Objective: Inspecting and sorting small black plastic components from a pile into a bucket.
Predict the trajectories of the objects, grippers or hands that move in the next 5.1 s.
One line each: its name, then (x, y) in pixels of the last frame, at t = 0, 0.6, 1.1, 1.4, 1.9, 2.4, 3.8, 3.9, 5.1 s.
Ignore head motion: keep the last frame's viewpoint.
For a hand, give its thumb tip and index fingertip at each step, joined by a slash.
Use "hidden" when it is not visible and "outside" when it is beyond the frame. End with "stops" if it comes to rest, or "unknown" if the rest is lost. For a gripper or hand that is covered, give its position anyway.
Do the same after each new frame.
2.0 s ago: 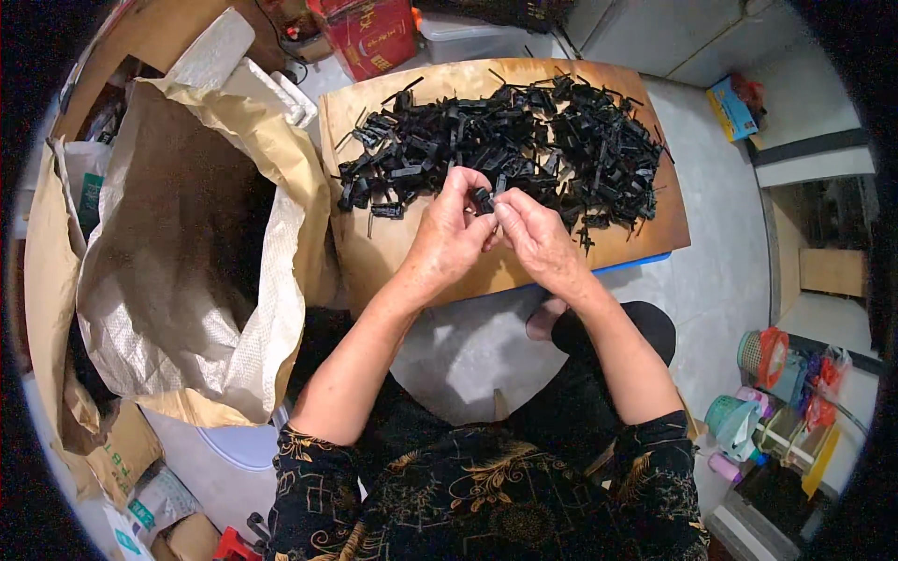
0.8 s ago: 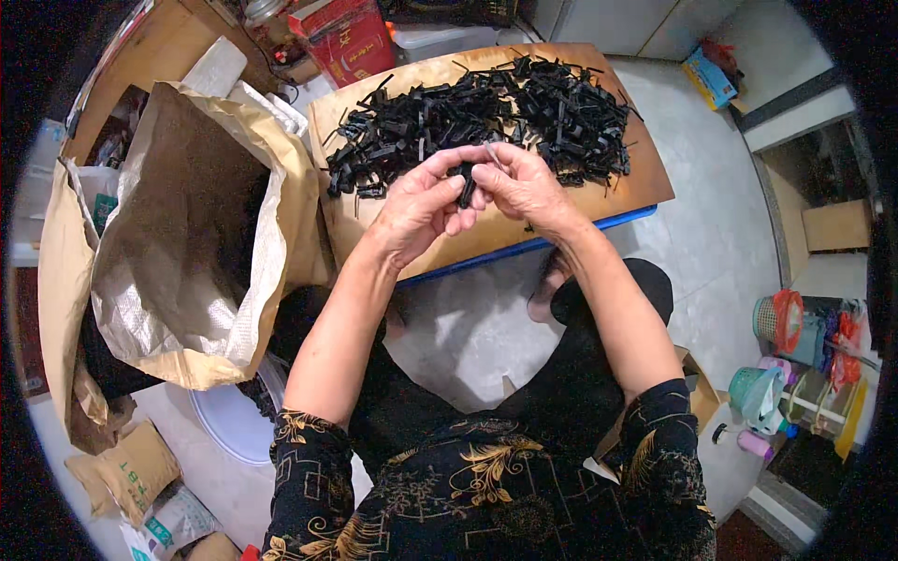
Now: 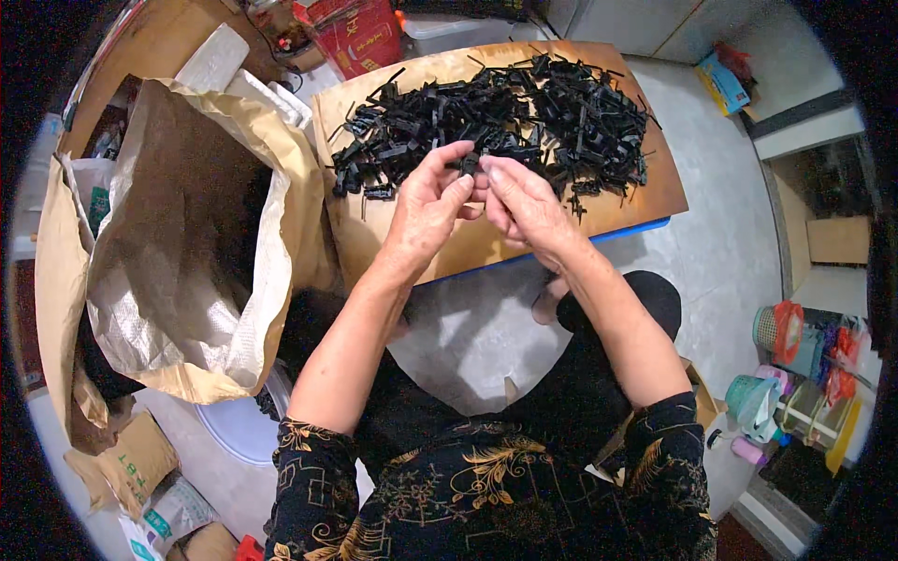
small metal trimming blade: (485, 165) (473, 167) (463, 163) (471, 162) (484, 161) (494, 161) hidden hidden (465, 160)
small black plastic component: (469, 165) (469, 162) (461, 160) (459, 151) (405, 154) (419, 179) (456, 219) (456, 219) hidden
small black plastic component: hidden hidden hidden hidden hidden (489, 170) (498, 188) (497, 188) (463, 157)
left hand: (471, 179)/(473, 149) (469, 176)/(471, 147) (463, 175)/(467, 146) (456, 168)/(457, 130) (402, 144)/(402, 129) (407, 146)/(411, 146) (477, 169)/(498, 170) (479, 173)/(498, 170) (465, 177)/(465, 150)
right hand: (494, 168)/(476, 166) (479, 169)/(467, 163) (468, 164)/(455, 164) (479, 153)/(469, 155) (482, 181)/(508, 172) (488, 173)/(508, 169) (519, 184)/(502, 166) (518, 184)/(501, 166) (469, 158)/(457, 152)

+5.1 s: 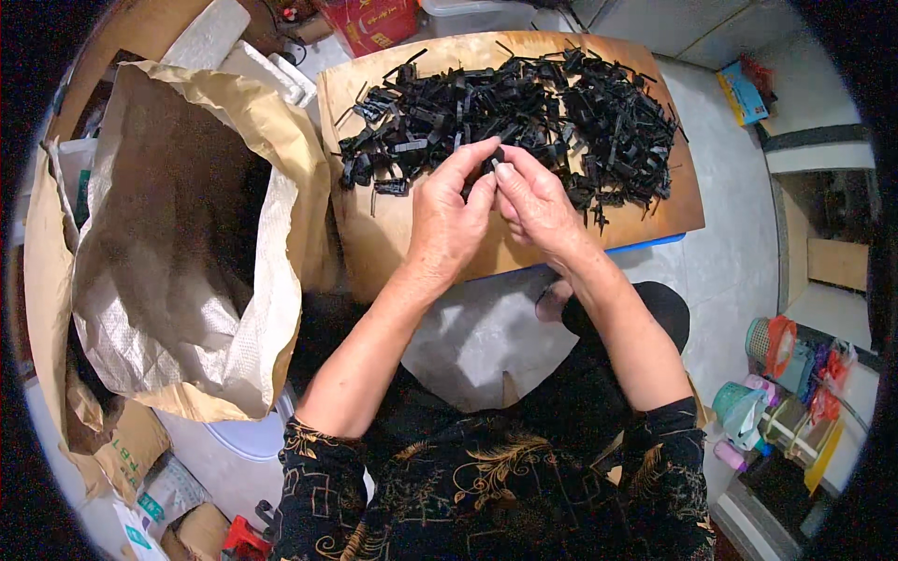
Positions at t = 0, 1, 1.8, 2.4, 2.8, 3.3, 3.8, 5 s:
small metal trimming blade: (495, 163) (567, 169) (507, 175) (466, 185) (469, 170) (554, 152) (565, 130) (510, 183)
small black plastic component: hidden (479, 237) hidden hidden hidden (466, 222) (452, 229) (453, 254)
small black plastic component: (492, 158) (518, 189) (485, 187) (455, 181) (457, 172) (474, 203) (463, 216) hidden
small black plastic component: hidden hidden hidden hidden hidden hidden (541, 161) (487, 188)
left hand: (493, 181)/(495, 150) (514, 193)/(517, 156) (503, 207)/(501, 172) (470, 194)/(462, 170) (475, 182)/(466, 159) (475, 158)/(472, 176) (490, 177)/(473, 149) (505, 208)/(493, 172)
right hand: (501, 163)/(486, 152) (551, 187)/(539, 181) (505, 188)/(498, 203) (474, 189)/(473, 198) (477, 175)/(475, 188) (546, 162)/(561, 158) (551, 139)/(543, 131) (519, 192)/(508, 201)

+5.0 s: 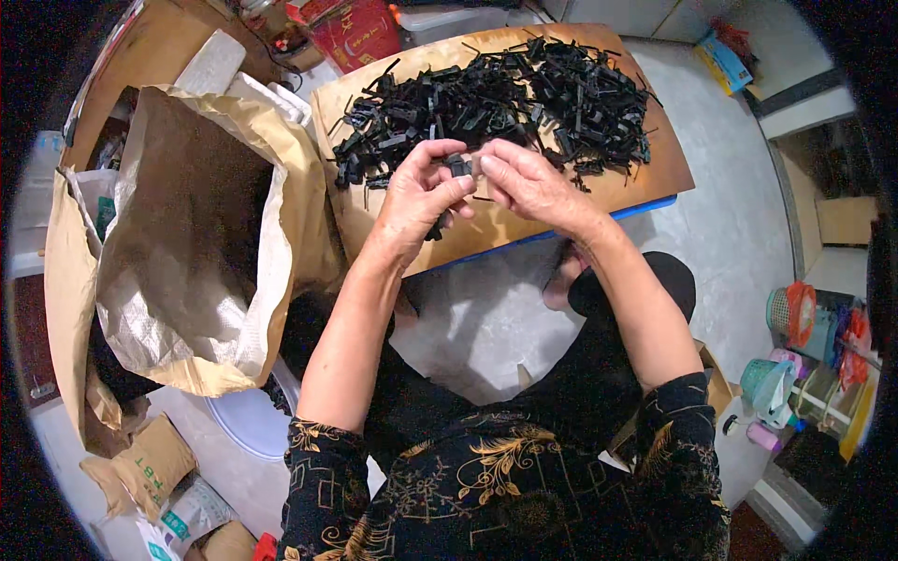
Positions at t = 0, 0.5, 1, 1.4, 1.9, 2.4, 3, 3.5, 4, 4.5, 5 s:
small metal trimming blade: (477, 157) (458, 170) (452, 160) (486, 142) (509, 146) (497, 137) (468, 152) (463, 149) (449, 164) (466, 202) (495, 184)
small black plastic component: (435, 229) (432, 223) (430, 217) (428, 212) (464, 237) (460, 236) (450, 227) (450, 220) hidden hidden hidden
small black plastic component: hidden hidden hidden (421, 195) (460, 220) hidden hidden hidden hidden hidden hidden
small black plastic component: (459, 165) (448, 168) (438, 161) (437, 158) (490, 189) (485, 165) (461, 149) (459, 143) (438, 169) hidden hidden
left hand: (475, 180)/(464, 153) (465, 180)/(457, 159) (457, 165)/(441, 142) (433, 149)/(434, 122) (488, 173)/(503, 149) (486, 177)/(483, 148) (466, 165)/(464, 139) (461, 159)/(459, 135) (449, 177)/(450, 153) (304, 392)/(286, 370) (256, 395)/(242, 388)
right hand: (484, 163)/(479, 175) (464, 175)/(460, 180) (454, 160)/(451, 171) (476, 154)/(470, 157) (502, 164)/(493, 170) (495, 146)/(481, 152) (478, 153)/(461, 148) (468, 148)/(453, 143) (451, 166)/(439, 161) (479, 211)/(466, 207) (492, 193)/(484, 193)

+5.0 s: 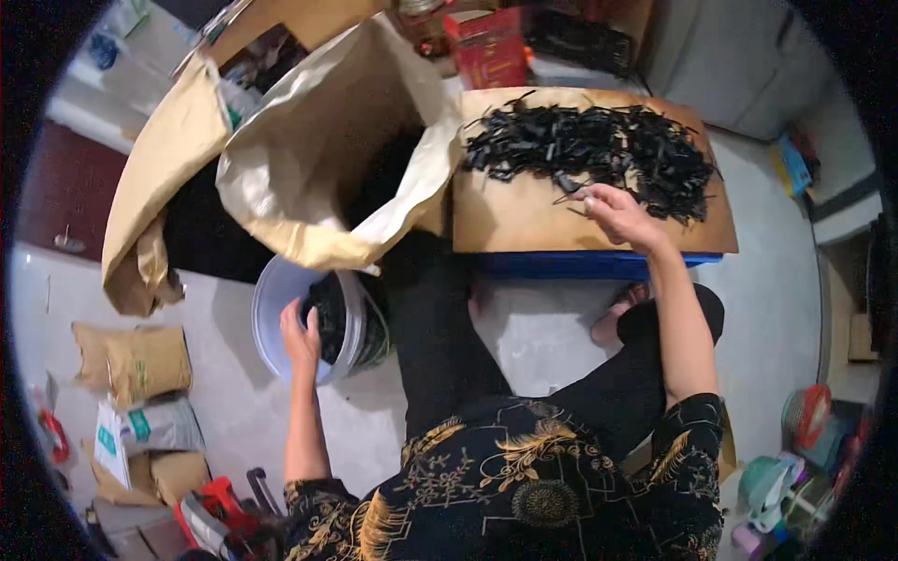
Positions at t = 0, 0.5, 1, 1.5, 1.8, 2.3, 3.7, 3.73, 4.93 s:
small metal trimming blade: (585, 194) (599, 169) (583, 184) (586, 182) (590, 180) (588, 173) (606, 183) (607, 182) (566, 199)
small black plastic component: hidden hidden hidden hidden hidden hidden (594, 210) (593, 212) (557, 198)
left hand: (308, 316)/(298, 304) (508, 124)/(484, 114) (521, 125)/(509, 118) (557, 180)/(564, 170) (559, 187)/(567, 179) (514, 105)/(500, 91) (592, 209)/(595, 186) (593, 214)/(597, 188) (573, 212)/(563, 196)
right hand: (583, 198)/(575, 200) (602, 168)/(591, 171) (580, 184)/(581, 178) (580, 184)/(581, 178) (584, 183)/(585, 176) (583, 177)/(581, 169) (603, 206)/(589, 208) (603, 210)/(587, 211) (571, 204)/(568, 211)

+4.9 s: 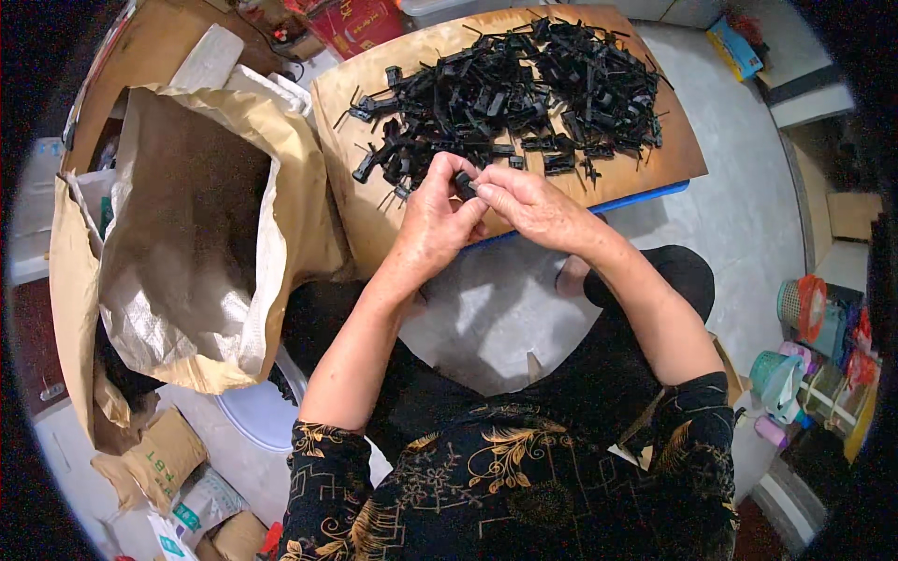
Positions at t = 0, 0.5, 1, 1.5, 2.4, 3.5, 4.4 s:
small metal trimming blade: (474, 185) (463, 158) (511, 157) (524, 161) (485, 167) hidden (506, 165)
small black plastic component: (463, 185) (448, 160) (478, 181) (502, 190) (479, 162) (402, 166) (469, 221)
small black plastic component: hidden hidden hidden hidden hidden (515, 169) (492, 163)
left hand: (489, 197)/(470, 179) (468, 165)/(455, 147) (479, 177)/(484, 143) (501, 198)/(508, 157) (481, 180)/(483, 146) (390, 141)/(395, 133) (479, 158)/(492, 165)
right hand: (481, 193)/(481, 197) (470, 164)/(469, 167) (502, 173)/(494, 179) (510, 190)/(497, 183) (492, 171)/(472, 161) (515, 189)/(537, 179) (511, 177)/(517, 176)

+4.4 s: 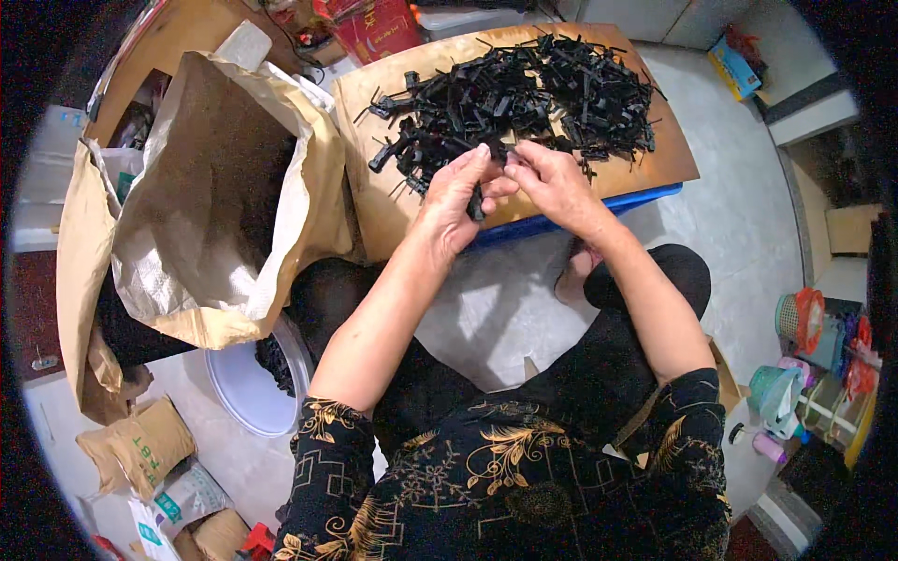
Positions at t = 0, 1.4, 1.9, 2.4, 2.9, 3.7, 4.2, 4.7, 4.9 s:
small metal trimming blade: (511, 157) (485, 154) (474, 144) (525, 134) (527, 140) (481, 167) (468, 161) hidden hidden
small black plastic component: (476, 205) hidden hidden (448, 196) (471, 220) hidden hidden (431, 190) (444, 193)
small black plastic component: (498, 154) (480, 151) (461, 138) (475, 151) (506, 172) (470, 168) (459, 164) (442, 167) (459, 175)
left hand: (486, 148)/(498, 156) (485, 165)/(484, 142) (470, 151)/(462, 126) (467, 151)/(469, 129) (506, 176)/(507, 149) (487, 179)/(478, 161) (467, 173)/(458, 149) (442, 142)/(439, 137) (454, 149)/(451, 145)
right hand: (515, 168)/(521, 168) (488, 154)/(478, 148) (482, 145)/(475, 137) (515, 145)/(507, 145) (516, 155)/(511, 164) (486, 171)/(484, 187) (472, 165)/(475, 175) (563, 154)/(562, 140) (569, 164)/(567, 149)

